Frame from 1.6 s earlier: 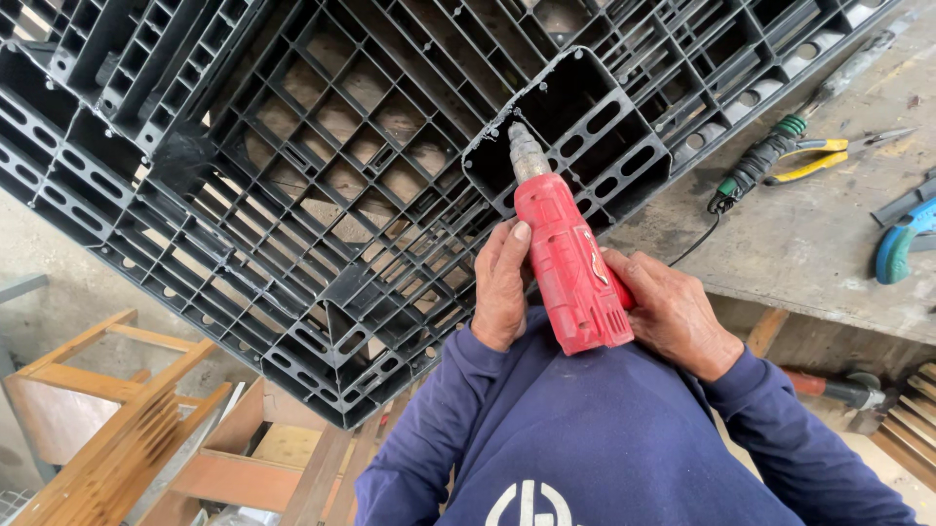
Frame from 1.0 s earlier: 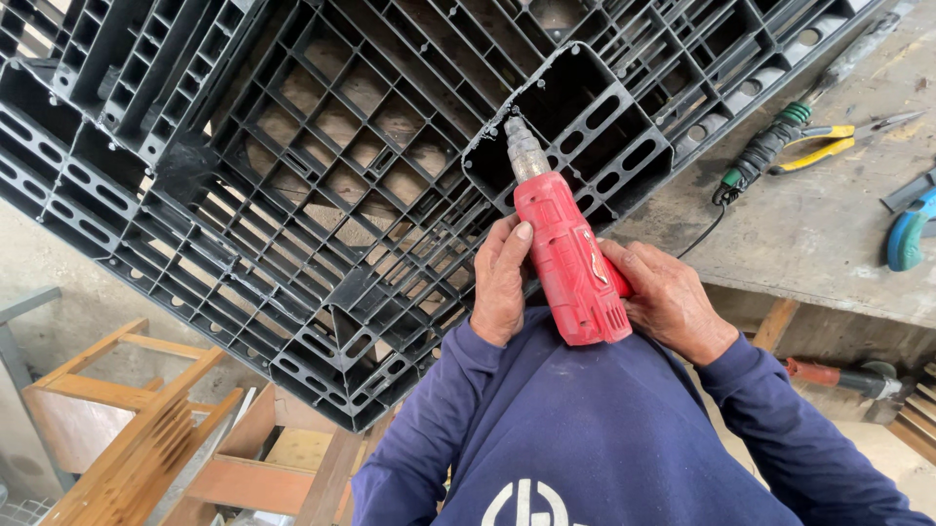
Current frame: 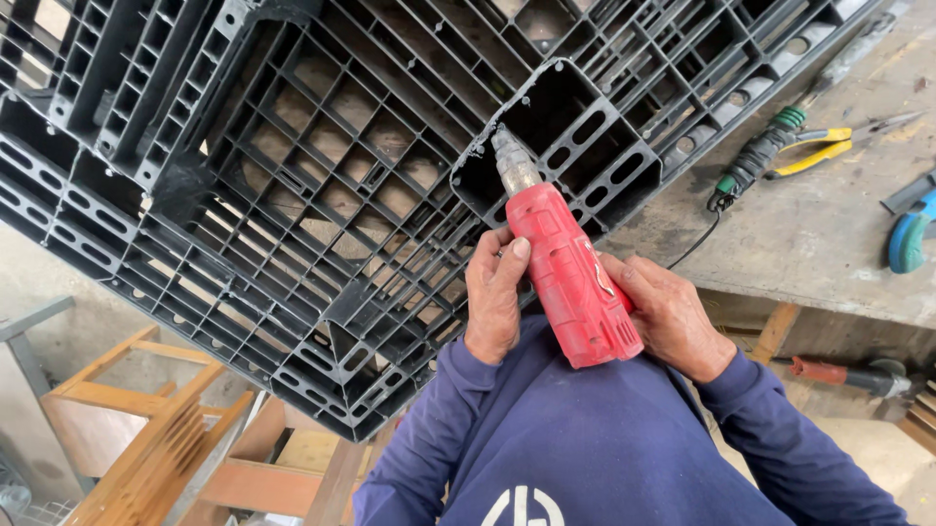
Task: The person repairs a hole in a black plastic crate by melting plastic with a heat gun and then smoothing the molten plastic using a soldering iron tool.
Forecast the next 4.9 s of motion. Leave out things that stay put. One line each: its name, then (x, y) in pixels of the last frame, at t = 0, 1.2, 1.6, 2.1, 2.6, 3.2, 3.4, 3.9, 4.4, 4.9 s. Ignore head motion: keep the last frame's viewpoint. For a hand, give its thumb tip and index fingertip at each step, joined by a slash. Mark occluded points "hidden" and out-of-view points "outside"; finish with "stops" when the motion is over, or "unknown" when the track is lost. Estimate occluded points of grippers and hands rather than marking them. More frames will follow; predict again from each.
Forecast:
red heat gun: (565, 260) (580, 232) (588, 232) (580, 217) (576, 215) (572, 217) (574, 214) (565, 214) (579, 218) (609, 222)
left hand: (521, 242)/(528, 229) (570, 220)/(571, 189) (575, 212)/(572, 187) (560, 193)/(568, 173) (545, 184)/(571, 166) (549, 190)/(571, 167) (552, 193)/(571, 168) (554, 198)/(568, 166) (565, 201)/(576, 170) (592, 194)/(602, 179)
right hand: (602, 309)/(592, 253) (606, 293)/(605, 247) (610, 287)/(608, 240) (602, 282)/(601, 235) (596, 282)/(597, 245) (597, 279)/(602, 222) (595, 277)/(599, 223) (588, 260)/(587, 225) (600, 270)/(607, 239) (620, 284)/(619, 241)

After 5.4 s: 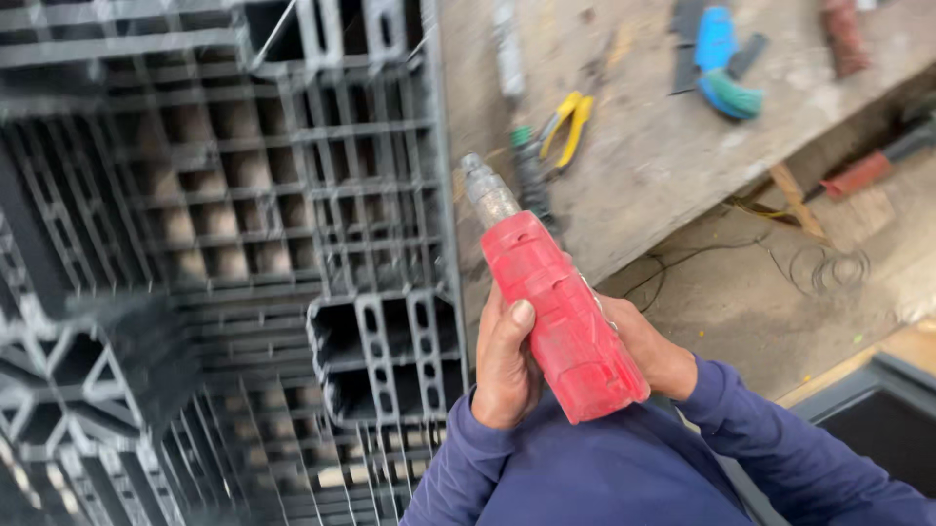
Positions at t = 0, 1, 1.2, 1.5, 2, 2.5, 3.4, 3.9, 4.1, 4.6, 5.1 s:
red heat gun: (553, 300) (686, 208) (755, 179) (784, 189) (876, 143) stops
green-handled soldering iron: (522, 137) (522, 137) (522, 137) (522, 137) (522, 137) (743, 117) (677, 272) (460, 304) (398, 280) (335, 239) (306, 237)
crumpled gray rag: hidden outside outside outside outside (780, 143) (513, 250) (284, 219) (272, 211) (261, 215) (234, 207)
left hand: (521, 307)/(541, 254) (785, 243)/(758, 206) (869, 202)/(836, 165) (900, 29)/outside outside (682, 137)/(690, 123) (535, 235)/(526, 211) (333, 221)/(302, 188) (320, 208)/(295, 186) (321, 211)/(321, 185) (322, 201)/(331, 175)
right hand: (572, 336)/(550, 306) (827, 267)/(833, 219) (904, 245)/(920, 188) outside (883, 159)/(905, 138) (693, 162)/(745, 139) (666, 296)/(683, 250) (533, 314)/(529, 321) (490, 271)/(505, 312) (463, 220)/(488, 278) (459, 216)/(466, 264)

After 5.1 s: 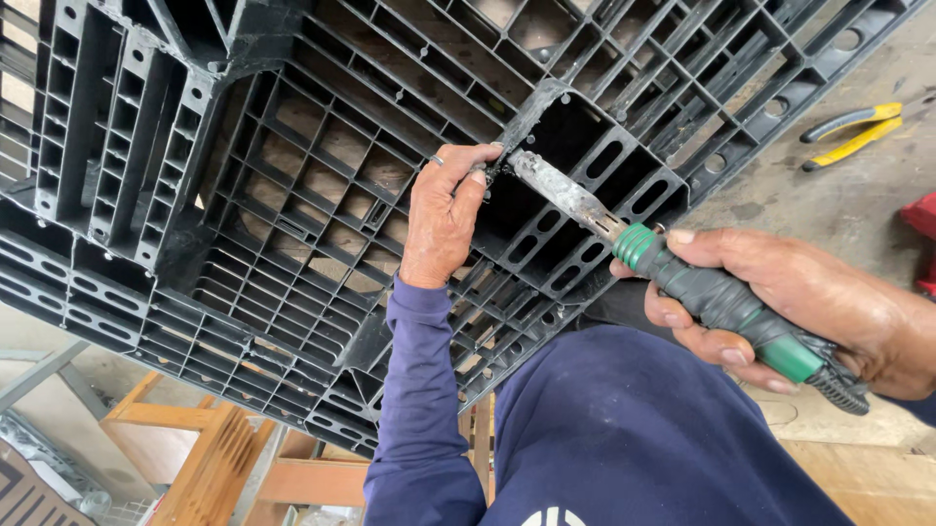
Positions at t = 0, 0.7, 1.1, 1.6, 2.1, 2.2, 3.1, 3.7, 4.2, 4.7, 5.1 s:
green-handled soldering iron: (633, 244) (647, 253) (654, 257) (655, 305) (642, 277) (644, 268) (653, 261) (653, 252) (661, 252) (665, 291) (658, 281)
crumpled gray rag: (481, 169) (483, 149) (485, 147) (471, 155) (464, 155) (463, 152) (454, 152) (455, 153) (454, 153) (454, 162) (463, 162)
left hand: (480, 166)/(500, 138) (479, 172)/(499, 152) (478, 172)/(500, 149) (478, 168)/(488, 135) (463, 171)/(457, 123) (465, 171)/(459, 125) (448, 168)/(447, 125) (451, 171)/(447, 126) (467, 173)/(453, 137) (463, 180)/(437, 145) (469, 181)/(437, 142)
right hand: (677, 231)/(648, 281) (706, 253)/(647, 281) (711, 259)/(650, 286) (675, 357)/(654, 296) (649, 329)/(650, 252) (654, 325)/(655, 249) (683, 324)/(653, 241) (680, 311)/(653, 235) (681, 312)/(667, 229) (678, 340)/(685, 271) (674, 334)/(676, 259)

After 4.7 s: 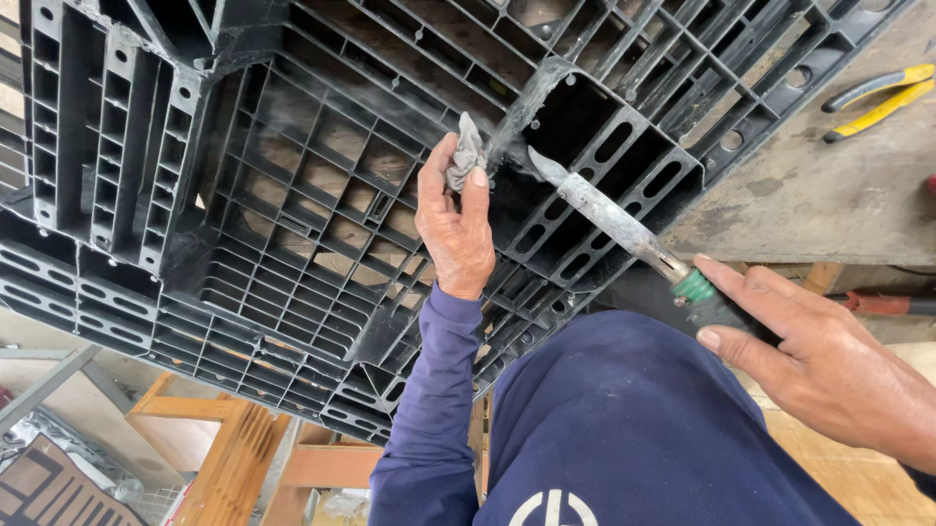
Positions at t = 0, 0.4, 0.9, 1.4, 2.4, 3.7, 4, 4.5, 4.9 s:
green-handled soldering iron: (689, 285) (684, 275) (681, 268) (677, 261) (725, 260) (783, 149) (796, 141) (825, 85) (812, 81)
crumpled gray rag: (467, 153) (475, 153) (474, 154) (474, 152) (482, 152) (502, 145) (508, 144) (521, 136) (520, 137)
left hand: (477, 173)/(449, 138) (483, 174)/(449, 134) (480, 173)/(441, 134) (477, 173)/(438, 134) (485, 172)/(464, 134) (505, 161)/(484, 128) (512, 156)/(496, 122) (525, 153)/(511, 118) (525, 151)/(514, 116)
right hand: (701, 333)/(707, 261) (697, 327)/(697, 249) (705, 330)/(689, 240) (705, 321)/(684, 238) (770, 314)/(726, 241) (832, 189)/(786, 126) (854, 178)/(796, 120) (930, 89)/(822, 64) (905, 100)/(802, 64)

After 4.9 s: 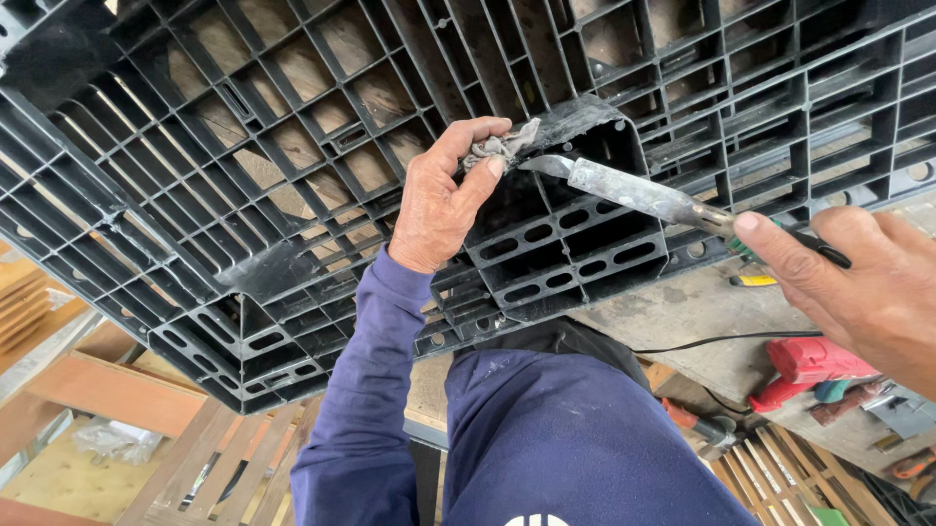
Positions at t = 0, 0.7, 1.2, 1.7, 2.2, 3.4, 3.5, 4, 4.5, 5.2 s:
green-handled soldering iron: (740, 234) (707, 292) (671, 305) (646, 313) (750, 383) (644, 313) (643, 312) (650, 302) (647, 289) (642, 313)
crumpled gray rag: (502, 146) (497, 152) (495, 145) (495, 147) (339, 94) (468, 174) (466, 174) (442, 168) (451, 173) (465, 145)
left hand: (500, 162)/(506, 122) (496, 170)/(501, 132) (495, 163)/(497, 127) (490, 170)/(500, 131) (309, 132)/(306, 79) (472, 197)/(463, 149) (470, 196)/(461, 150) (448, 190)/(428, 143) (458, 196)/(439, 150) (457, 168)/(458, 136)
right hand: (786, 283)/(743, 217) (748, 331)/(718, 285) (722, 335)/(694, 309) (682, 354)/(661, 322) (753, 471)/(742, 360) (651, 384)/(659, 291) (651, 384)/(660, 291) (682, 374)/(665, 291) (671, 353)/(660, 273) (636, 361)/(664, 292)

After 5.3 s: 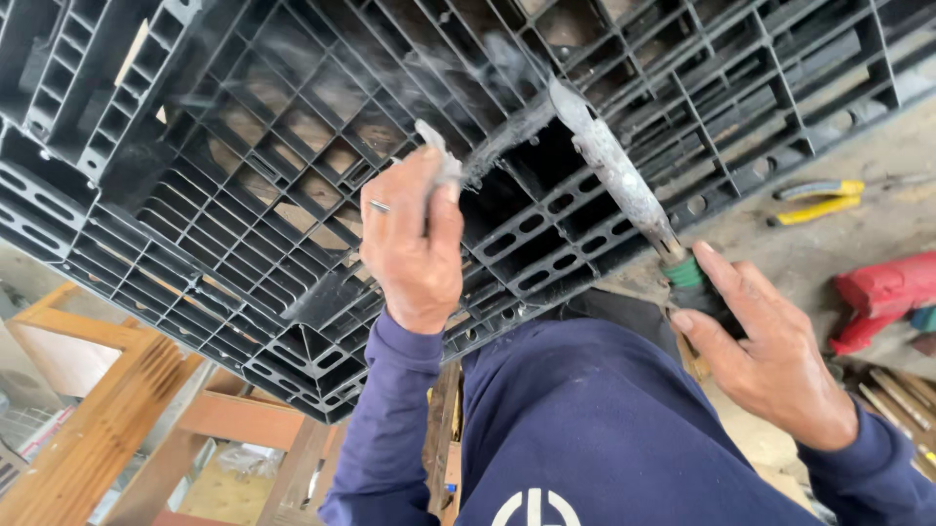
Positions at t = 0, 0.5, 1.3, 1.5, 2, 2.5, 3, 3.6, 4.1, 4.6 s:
green-handled soldering iron: (682, 270) (700, 306) (679, 292) (670, 286) (590, 276) (591, 286) (594, 291) (596, 295) (634, 314) (611, 291)
crumpled gray rag: (442, 158) (456, 158) (476, 159) (473, 158) (467, 153) (470, 153) (472, 154) (473, 152) (455, 147) (439, 134)
left hand: (440, 190)/(429, 156) (531, 167)/(542, 140) (485, 161)/(494, 140) (486, 161)/(496, 140) (479, 157)/(497, 131) (479, 158)/(499, 134) (481, 158)/(499, 133) (481, 156)/(498, 131) (466, 152)/(470, 106) (430, 137)/(444, 102)
right hand: (681, 321)/(699, 246) (707, 364)/(720, 291) (721, 341)/(698, 292) (713, 325)/(690, 292) (644, 299)/(613, 362) (648, 312)/(614, 368) (656, 316)/(623, 382) (656, 326)/(621, 384) (627, 369)/(653, 281) (607, 340)/(627, 267)

